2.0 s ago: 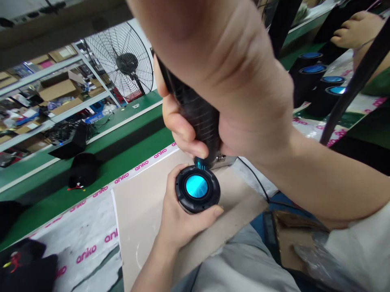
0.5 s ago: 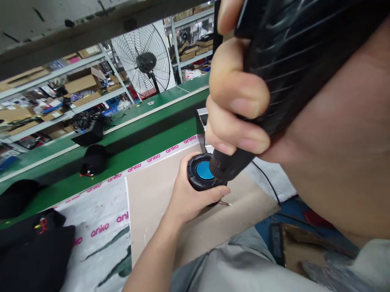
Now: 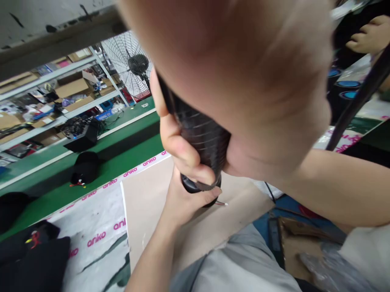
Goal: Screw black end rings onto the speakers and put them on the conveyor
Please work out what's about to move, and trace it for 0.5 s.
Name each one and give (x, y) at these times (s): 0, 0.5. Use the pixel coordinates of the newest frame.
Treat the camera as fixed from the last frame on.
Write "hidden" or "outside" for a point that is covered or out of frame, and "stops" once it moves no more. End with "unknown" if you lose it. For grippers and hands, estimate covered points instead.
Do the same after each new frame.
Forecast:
black cylindrical speaker with blue end: (200, 185) (200, 176)

